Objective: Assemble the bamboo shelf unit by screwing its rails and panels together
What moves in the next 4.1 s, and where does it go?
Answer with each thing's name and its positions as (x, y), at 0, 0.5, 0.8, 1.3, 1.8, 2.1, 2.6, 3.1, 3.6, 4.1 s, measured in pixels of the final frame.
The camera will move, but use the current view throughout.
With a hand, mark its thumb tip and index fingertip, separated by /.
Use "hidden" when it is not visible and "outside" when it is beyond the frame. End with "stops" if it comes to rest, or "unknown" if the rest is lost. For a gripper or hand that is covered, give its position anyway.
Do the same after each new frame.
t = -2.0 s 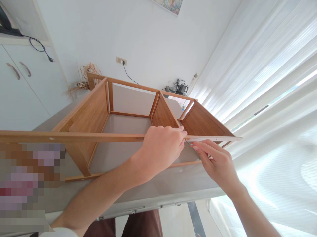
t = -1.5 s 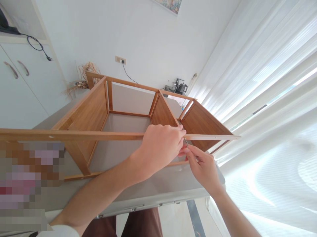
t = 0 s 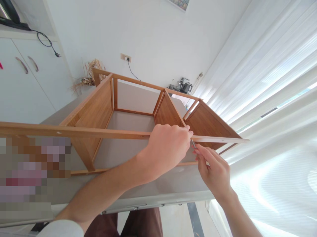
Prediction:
right hand: (200, 154)/(193, 149) (205, 152)/(197, 146) (205, 153)/(197, 147) (204, 152)/(195, 148) (215, 148)/(201, 146) (213, 148)/(201, 145) (203, 150)/(197, 149) (193, 154)/(190, 153) (191, 153)/(188, 153) (195, 154)/(191, 152)

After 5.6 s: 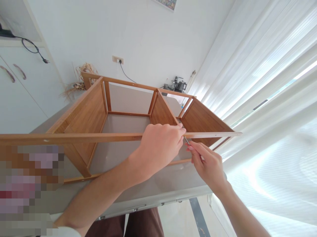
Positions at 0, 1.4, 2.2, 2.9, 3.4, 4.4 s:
right hand: (193, 150)/(187, 146) (192, 151)/(187, 147) (198, 150)/(190, 147) (204, 146)/(193, 143) (198, 148)/(190, 145) (189, 151)/(186, 149)

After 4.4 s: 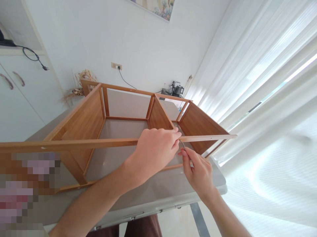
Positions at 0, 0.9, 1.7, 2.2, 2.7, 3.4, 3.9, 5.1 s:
right hand: (185, 154)/(182, 153) (199, 151)/(192, 152) (183, 154)/(181, 157) (185, 156)/(180, 154) (188, 153)/(182, 151) (194, 151)/(187, 153) (181, 154)/(178, 156) (188, 153)/(183, 152)

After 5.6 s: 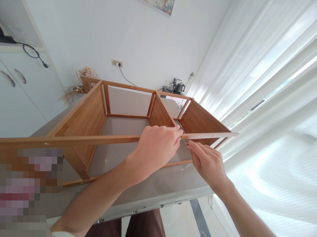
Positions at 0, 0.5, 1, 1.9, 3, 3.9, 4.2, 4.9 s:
right hand: (193, 148)/(188, 148) (180, 151)/(178, 156) (182, 154)/(178, 152) (190, 150)/(186, 151) (182, 153)/(178, 153) (187, 151)/(182, 151) (188, 150)/(184, 149) (193, 148)/(191, 151)

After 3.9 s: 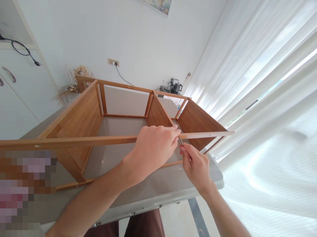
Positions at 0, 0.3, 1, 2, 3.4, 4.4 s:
right hand: (184, 150)/(180, 151) (186, 150)/(181, 149) (191, 147)/(188, 150) (182, 151)/(178, 149) (177, 150)/(172, 151) (183, 149)/(180, 150)

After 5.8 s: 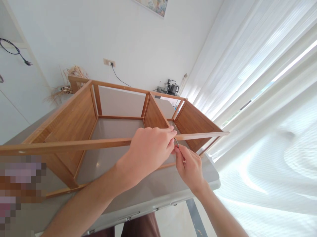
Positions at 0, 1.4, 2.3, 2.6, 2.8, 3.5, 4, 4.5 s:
right hand: (178, 151)/(174, 152) (187, 147)/(183, 151) (180, 151)/(177, 151) (183, 148)/(179, 149) (187, 147)/(182, 151) (189, 147)/(184, 151) (188, 146)/(187, 152) (174, 152)/(170, 153)

